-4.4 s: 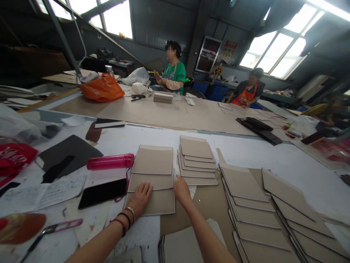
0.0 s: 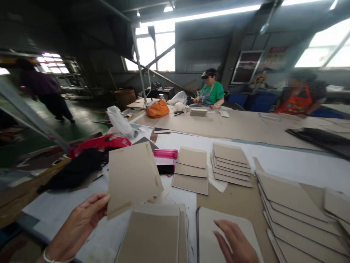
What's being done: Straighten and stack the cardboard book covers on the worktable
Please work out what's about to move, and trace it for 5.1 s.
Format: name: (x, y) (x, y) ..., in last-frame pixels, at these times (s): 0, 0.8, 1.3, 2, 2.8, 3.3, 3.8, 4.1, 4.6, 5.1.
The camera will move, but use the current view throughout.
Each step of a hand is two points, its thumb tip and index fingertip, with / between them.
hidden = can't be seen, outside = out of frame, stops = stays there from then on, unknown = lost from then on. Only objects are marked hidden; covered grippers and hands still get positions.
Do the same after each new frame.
tan cardboard panel: (133, 178) (256, 256) outside (233, 261) stops
left hand: (110, 200)/(111, 196) outside outside outside stops
right hand: (218, 241)/(213, 224) outside outside outside outside outside outside stops

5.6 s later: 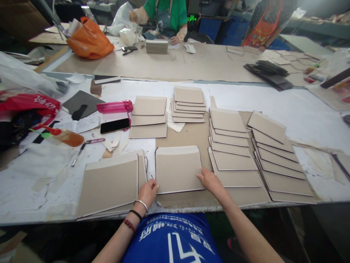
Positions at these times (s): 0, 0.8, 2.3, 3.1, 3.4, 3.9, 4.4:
tan cardboard panel: (179, 172) (179, 172) (180, 171) (179, 168) (179, 166) (180, 165) (179, 172)
left hand: (157, 186)/(157, 189) (155, 187)/(165, 177) (161, 187)/(175, 181) (176, 173)/(176, 163) (178, 175)/(177, 161) (177, 173)/(175, 161) (160, 175)/(162, 168)
right hand: (199, 175)/(202, 175) (199, 175)/(202, 174) (193, 167)/(195, 158) (179, 173)/(179, 159) (183, 169)/(186, 155) (189, 164)/(192, 153) (203, 168)/(199, 163)

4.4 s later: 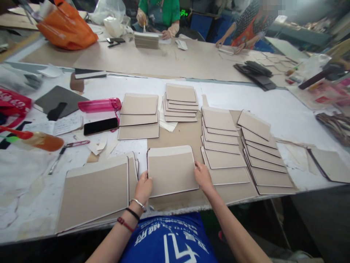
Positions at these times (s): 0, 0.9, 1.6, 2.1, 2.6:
tan cardboard panel: (172, 174) (153, 175) (123, 151) (139, 91) (126, 98)
loose pile of cardboard book covers: (96, 194) (96, 194) (96, 194) (96, 194) (108, 189)
left hand: (152, 178)/(153, 170) (134, 176)/(136, 172) (91, 166)/(103, 167) unknown
right hand: (196, 167)/(192, 162) (181, 173)/(178, 170) (155, 150)/(155, 152) (152, 96)/(154, 97) (138, 118)/(140, 120)

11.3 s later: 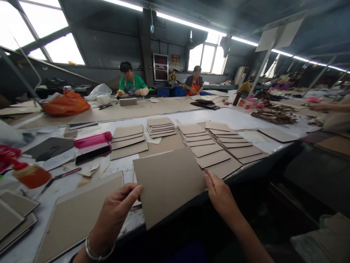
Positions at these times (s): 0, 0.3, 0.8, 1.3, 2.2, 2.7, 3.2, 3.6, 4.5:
tan cardboard panel: (170, 183) (160, 166) (157, 175) (157, 177) (158, 178) (156, 165) (159, 168) stops
left hand: (144, 188)/(145, 193) (138, 165)/(137, 173) (136, 175)/(132, 184) (135, 179)/(132, 186) (136, 179)/(134, 185) (135, 168)/(135, 176) (139, 169)/(136, 174) stops
right hand: (206, 175)/(202, 172) (184, 160)/(187, 165) (179, 171)/(183, 175) (180, 175)/(184, 178) (180, 176)/(182, 178) (178, 162)/(180, 164) (179, 166)/(181, 168) stops

